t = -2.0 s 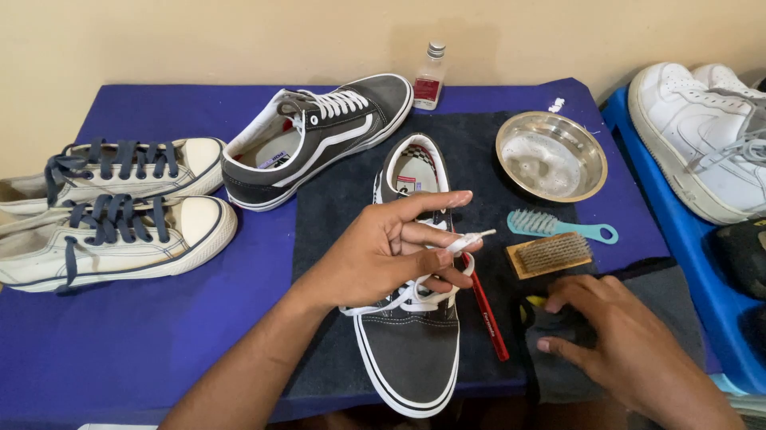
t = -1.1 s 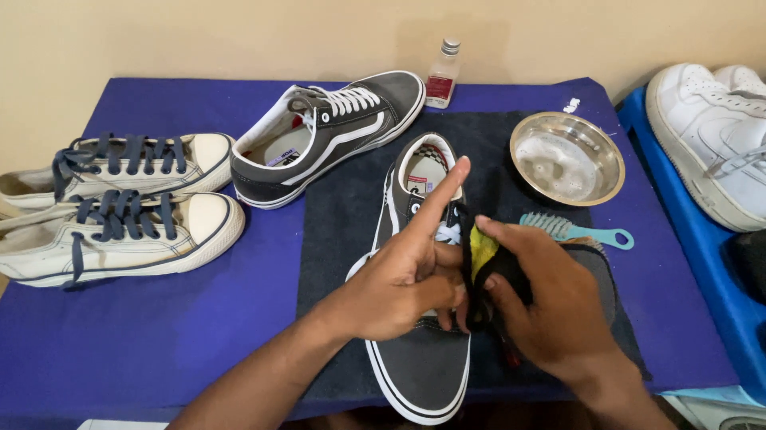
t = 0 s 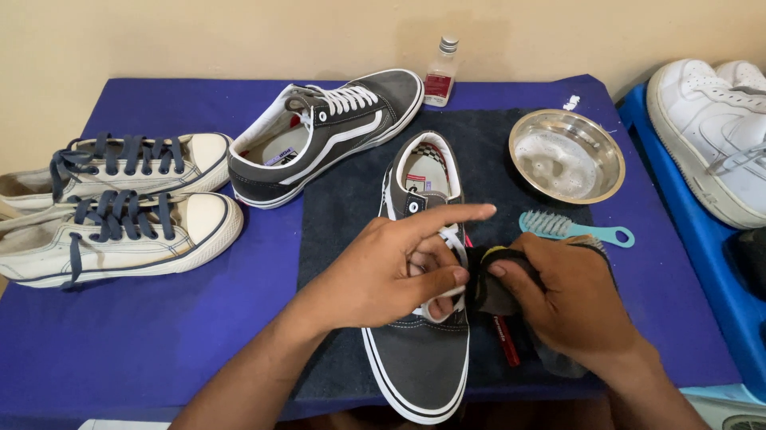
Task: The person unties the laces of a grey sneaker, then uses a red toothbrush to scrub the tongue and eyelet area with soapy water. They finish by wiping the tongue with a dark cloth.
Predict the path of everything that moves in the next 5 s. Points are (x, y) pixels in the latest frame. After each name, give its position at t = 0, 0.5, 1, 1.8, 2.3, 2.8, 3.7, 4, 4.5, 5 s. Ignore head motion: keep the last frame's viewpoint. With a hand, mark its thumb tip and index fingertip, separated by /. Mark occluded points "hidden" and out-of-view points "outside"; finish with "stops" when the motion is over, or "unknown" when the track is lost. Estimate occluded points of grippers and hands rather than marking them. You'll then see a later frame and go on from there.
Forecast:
dark grey cloth: (527, 293) (523, 293) (536, 310) (635, 337) (637, 363) stops
white shoelace: (450, 257) (437, 276) (451, 283) (456, 276) (433, 273) (430, 266) (433, 265) (434, 250) (423, 259) (430, 250)
left hand: (467, 280)/(493, 215) (469, 284)/(507, 235) (462, 286)/(500, 208) (454, 300)/(496, 221) (433, 246)/(402, 253) (427, 224)/(432, 204) (426, 226)/(431, 222) (419, 200)/(422, 204) (382, 230)/(378, 217) (289, 207)/(303, 245)
right hand: (497, 265)/(514, 279) (508, 265)/(524, 229) (514, 290)/(522, 241) (633, 274)/(627, 242) (521, 303)/(514, 263) (484, 252)/(456, 234) (451, 237)/(439, 217) (485, 214)/(487, 227) (461, 296)/(485, 292) (569, 275)/(572, 306)

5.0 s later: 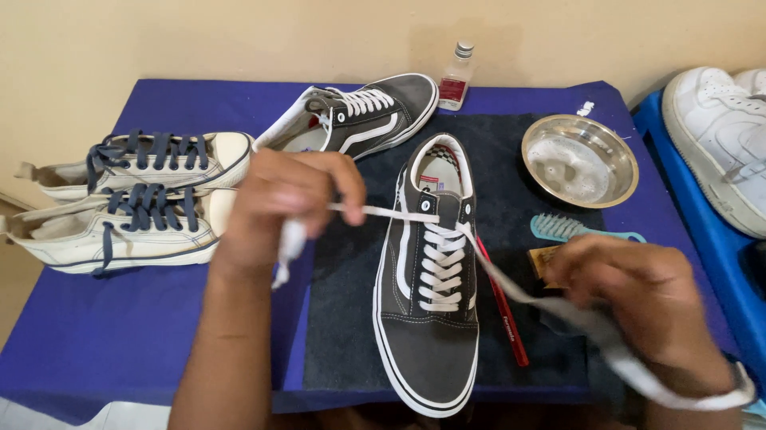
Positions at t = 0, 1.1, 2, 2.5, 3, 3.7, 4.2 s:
left hand: (311, 201)/(321, 239) (423, 228)/(407, 226) (390, 254)/(390, 287) (322, 307)/(379, 323) (267, 130)/(250, 94) (458, 195)/(448, 181) (460, 187)/(454, 175)
right hand: (578, 278)/(580, 309) (710, 227)/(669, 283) (491, 264)/(492, 282) (576, 314)/(585, 268) outside (477, 155)/(468, 139) (487, 191)/(454, 179)

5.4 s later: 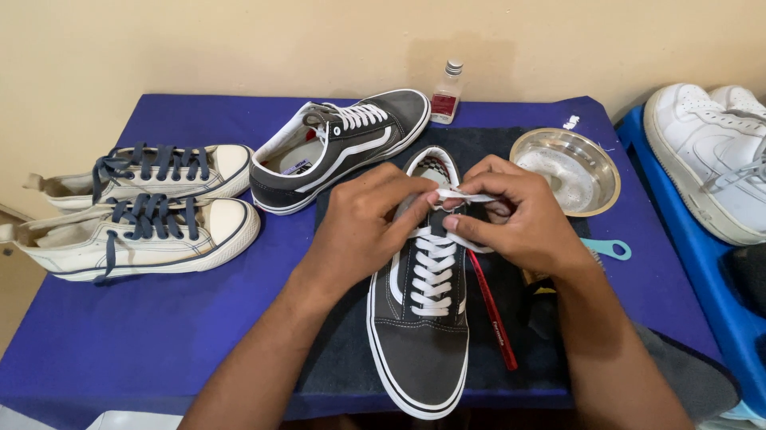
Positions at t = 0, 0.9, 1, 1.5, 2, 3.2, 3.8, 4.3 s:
white shoelace: (436, 248) (433, 233) (432, 233) (435, 247) (437, 244) stops
left hand: (431, 191)/(439, 186) (373, 147)/(314, 197) (355, 143)/(312, 188) (407, 212)/(429, 189) (417, 217)/(449, 205) (431, 193)/(448, 194) (449, 198)/(449, 178) (447, 198)/(452, 173)
right hand: (448, 219)/(448, 199) (614, 153)/(596, 190) (620, 145)/(601, 192) (473, 205)/(464, 188) (451, 219)/(452, 211) (524, 158)/(509, 190) (488, 196)/(475, 179) (474, 195)/(461, 162)

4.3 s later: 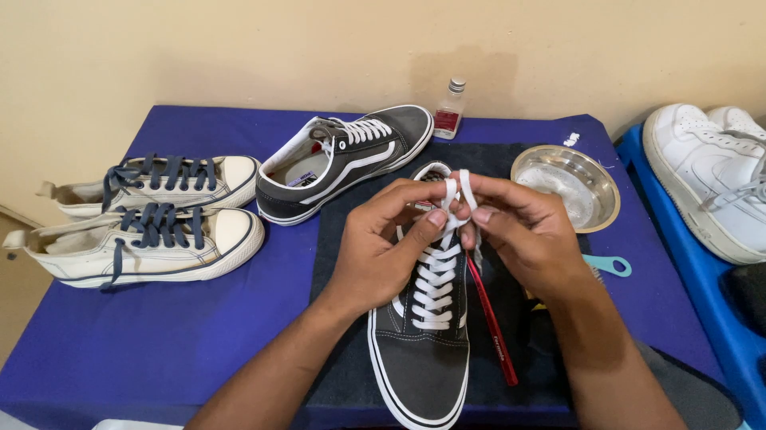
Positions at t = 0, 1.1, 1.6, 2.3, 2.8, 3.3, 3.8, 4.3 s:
left hand: (449, 213)/(454, 189) (457, 220)/(455, 216) (461, 223)/(452, 215) (451, 213)/(451, 211) (416, 194)/(418, 209) (441, 224)/(438, 186) (436, 214)/(442, 209) (427, 216)/(440, 203)
right hand: (475, 211)/(462, 178) (462, 209)/(470, 192) (464, 231)/(461, 236) (449, 232)/(463, 206) (508, 176)/(498, 179) (486, 170)/(482, 170) (440, 239)/(461, 145) (463, 215)/(452, 154)

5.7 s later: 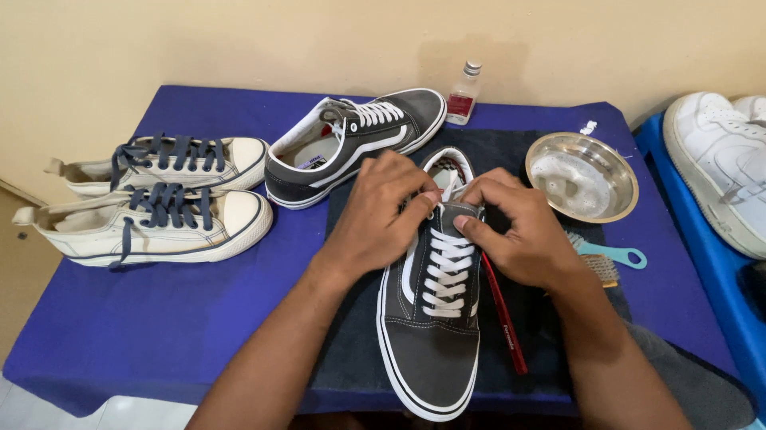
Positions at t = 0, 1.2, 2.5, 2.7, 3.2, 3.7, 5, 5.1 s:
white shoelace: (449, 257) (450, 257) (450, 261) (452, 261) (451, 264) (449, 267) (452, 277) (452, 277)
left hand: (433, 196)/(437, 202) (427, 185)/(431, 189) (456, 212)/(464, 211) (460, 213)/(470, 210) (464, 215)/(475, 196) (455, 222)/(456, 196) (425, 211)/(432, 227) (430, 213)/(444, 225)
right hand: (461, 221)/(463, 217) (478, 190)/(468, 210) (497, 182)/(455, 169) (501, 184)/(457, 174) (479, 183)/(471, 170) (464, 207)/(455, 201) (462, 214)/(449, 203) (465, 215)/(453, 204)

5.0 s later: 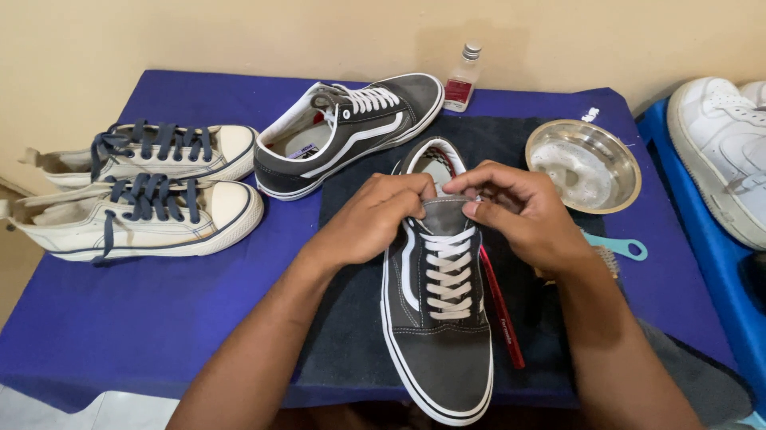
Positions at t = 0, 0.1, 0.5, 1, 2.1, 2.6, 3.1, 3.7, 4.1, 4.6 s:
red toothbrush: (500, 306) (500, 306) (500, 306) (500, 306) (500, 306) (500, 306) (500, 306) (500, 306) (500, 306) (523, 273)
left hand: (421, 202)/(429, 219) (426, 204)/(441, 217) (436, 225)/(460, 216) (410, 228)/(443, 208) (417, 223)/(451, 172) (429, 199)/(450, 172) (428, 171)/(455, 170) (443, 194)/(454, 194) (442, 211)/(449, 203) (435, 217)/(449, 201)
right hand: (459, 206)/(447, 195) (463, 207)/(451, 195) (473, 211)/(460, 194) (488, 217)/(485, 208) (454, 206)/(459, 205) (463, 202)/(462, 220) (463, 201)/(464, 220) (570, 212)/(561, 206) (513, 279)/(519, 274) (515, 265)/(525, 263)

